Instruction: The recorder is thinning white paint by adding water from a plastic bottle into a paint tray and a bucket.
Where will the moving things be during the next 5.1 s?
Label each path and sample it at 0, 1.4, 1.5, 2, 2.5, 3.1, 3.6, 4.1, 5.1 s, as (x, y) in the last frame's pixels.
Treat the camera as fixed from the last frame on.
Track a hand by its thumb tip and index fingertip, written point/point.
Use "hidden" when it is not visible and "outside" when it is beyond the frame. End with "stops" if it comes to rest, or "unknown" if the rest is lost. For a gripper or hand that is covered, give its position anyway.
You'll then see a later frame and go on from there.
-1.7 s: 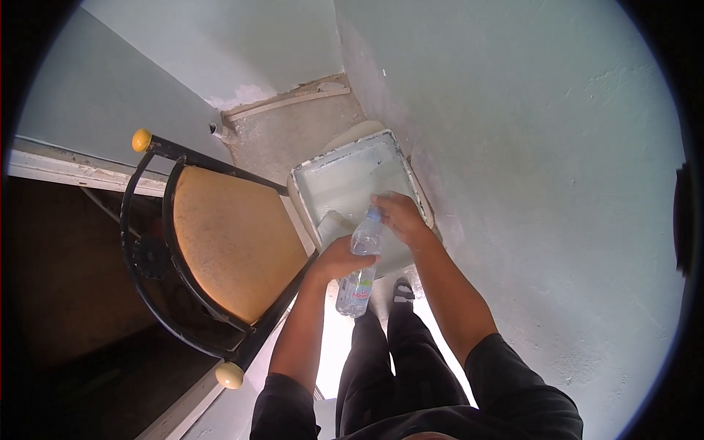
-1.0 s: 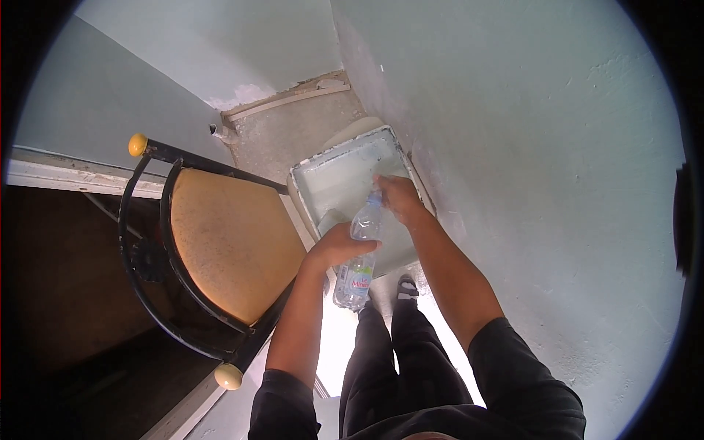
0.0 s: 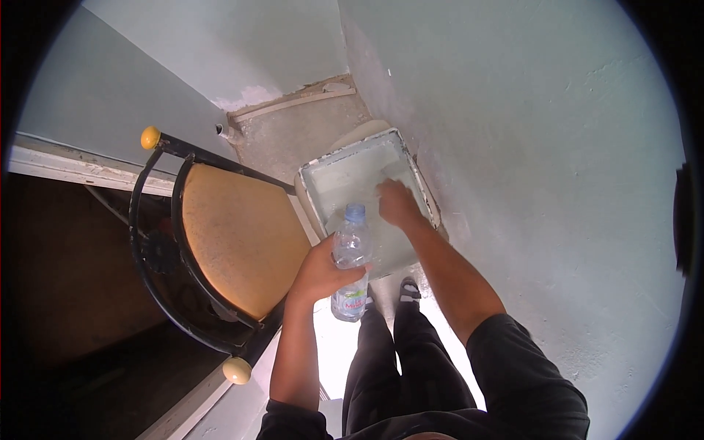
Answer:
clear plastic water bottle: (351, 262) (375, 270) (375, 269) (379, 266) (380, 296) (376, 313) (389, 303) (409, 300) (385, 294)
blue bottle cap: hidden hidden hidden hidden hidden hidden hidden (424, 266) (416, 244)
left hand: (370, 268)/(363, 243) (394, 266)/(383, 251) (395, 265)/(384, 251) (396, 267)/(382, 249) (394, 308)/(379, 276) (392, 326)/(376, 291) (399, 318)/(383, 282) (422, 307)/(402, 282) (402, 306)/(385, 270)
right hand: (382, 182)/(388, 185) (385, 177)/(388, 190) (385, 175)/(393, 191) (379, 186)/(385, 191) (388, 150)/(393, 172) (387, 164)/(392, 185) (400, 251)/(397, 252) (424, 263)/(417, 261) (415, 259)/(413, 241)

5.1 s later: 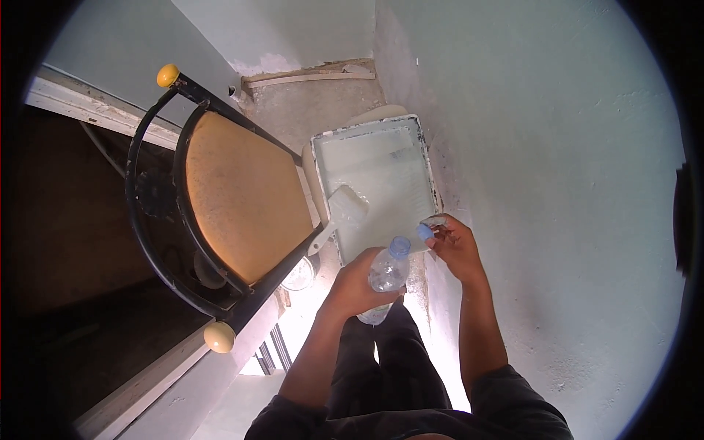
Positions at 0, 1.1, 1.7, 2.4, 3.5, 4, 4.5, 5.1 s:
clear plastic water bottle: (385, 277) (372, 286) (363, 293) (314, 305) hidden hidden hidden hidden
blue bottle cap: (425, 231) (388, 265) (376, 269) (314, 323) hidden hidden hidden hidden
paint-covered brush: (342, 213) (342, 213) (342, 213) (342, 213) (342, 213) (340, 208) (365, 190) (417, 181)
left hand: (401, 292)/(389, 253) (377, 302)/(368, 265) (373, 311)/(362, 276) (328, 317)/(311, 298) (297, 300)/(284, 302) (350, 274)/(349, 262) (354, 267)/(353, 260) (351, 269)/(350, 254)
right hand: (421, 246)/(422, 228) (398, 276)/(395, 251) (383, 281)/(390, 265) (366, 261)/(383, 257) (369, 231)/(368, 213) (333, 246)/(326, 230) (376, 188)/(379, 178) (439, 188)/(443, 181)

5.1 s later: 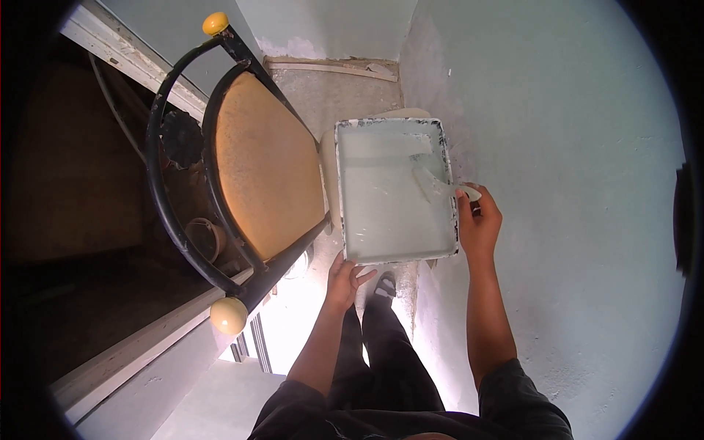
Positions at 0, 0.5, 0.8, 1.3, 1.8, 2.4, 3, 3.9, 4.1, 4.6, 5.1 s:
rectangular paint tray: (396, 190) (399, 204) (407, 251) (417, 363) outside outside outside outside outside outside outside
paint-covered brush: (438, 183) (449, 211) (460, 236) (488, 257) (372, 371) outside outside (484, 435) outside outside outside
left hand: (354, 262)/(355, 247) (343, 275)/(343, 253) (339, 308)/(335, 282) (329, 378)/(322, 352) (311, 428)/(305, 408) outside outside outside outside outside outside/(294, 439)
right hand: (459, 193)/(463, 187) (471, 221)/(475, 212) (483, 245)/(488, 234) (500, 263)/(507, 247) (393, 390)/(410, 366) outside outside outside outside outside outside

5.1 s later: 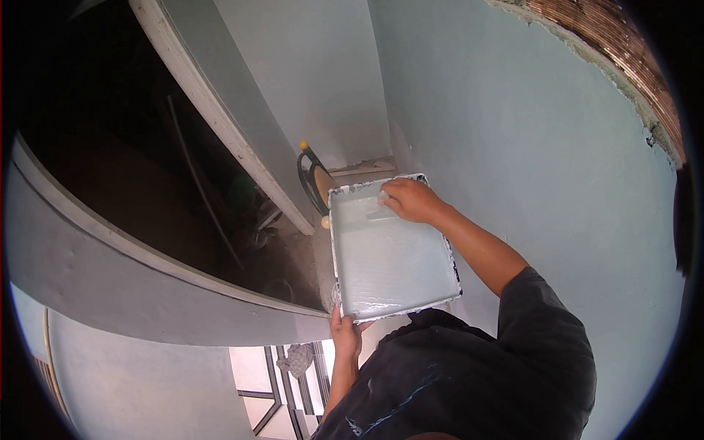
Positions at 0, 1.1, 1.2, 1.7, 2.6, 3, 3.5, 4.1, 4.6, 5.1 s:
rectangular paint tray: (393, 249) (394, 252) (397, 253) (396, 253) (392, 259) (388, 262) (389, 265) (394, 264) (397, 265) (400, 262)
paint-covered brush: (381, 208) (404, 199) (394, 205) (351, 207) (351, 217) (374, 207) (371, 230) (381, 214) (366, 226) (396, 220)
left hand: (352, 316)/(345, 295) (351, 319)/(346, 298) (352, 319)/(347, 299) (352, 323)/(347, 302) (351, 329)/(344, 308) (351, 333)/(343, 313) (355, 333)/(350, 315) (356, 333)/(350, 312) (359, 330)/(354, 311) (365, 327)/(357, 305)
right hand: (382, 202)/(385, 195) (401, 182)/(408, 181) (390, 191)/(398, 189) (358, 202)/(358, 195) (355, 212)/(356, 205) (380, 205)/(378, 195) (376, 227)/(376, 220) (388, 214)/(390, 207) (374, 226)/(376, 218) (407, 218)/(409, 211)

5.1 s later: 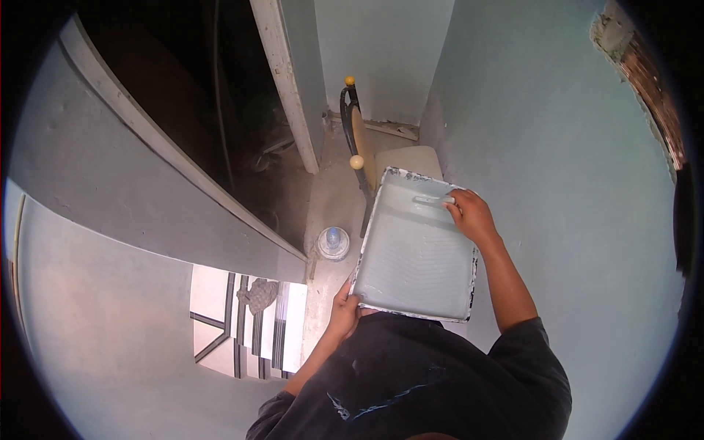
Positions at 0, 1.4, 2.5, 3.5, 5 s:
rectangular paint tray: (418, 244) (419, 237) (421, 229) (426, 218) (423, 222)
paint-covered brush: (435, 201) (455, 213) (402, 208) (447, 208) (442, 212)
left hand: (359, 299)/(358, 272) (359, 294)/(361, 276) (364, 295)/(365, 282) (379, 273)/(377, 262) (311, 287)/(296, 275)
right hand: (447, 204)/(451, 198) (464, 247)/(461, 232) (403, 230)/(401, 221) (452, 245)/(448, 231) (450, 266)/(452, 251)

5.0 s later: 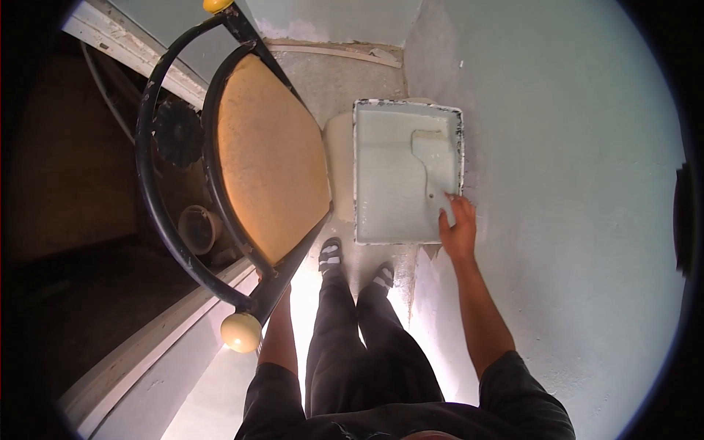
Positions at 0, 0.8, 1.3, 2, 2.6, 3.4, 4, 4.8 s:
clear plastic water bottle: hidden (353, 300) (375, 276) (395, 226) (414, 183) (419, 187) (365, 281) (353, 291)
blue bottle cap: hidden (339, 316) (355, 263) (353, 191) (341, 200) (350, 201) (335, 272) hidden
left hand: (285, 268)/(264, 260) (346, 323)/(339, 307) (369, 272)/(350, 262) (374, 183)/(351, 193) (352, 198)/(341, 207) (357, 209)/(351, 196) (347, 282)/(332, 268) (301, 306)/(293, 291)
right hand: (445, 212)/(445, 193) (357, 314)/(355, 275) (371, 294)/(381, 265) (391, 248)/(408, 224) (410, 205)/(428, 190) (412, 208)/(424, 188) (362, 296)/(366, 272) (351, 311)/(355, 288)

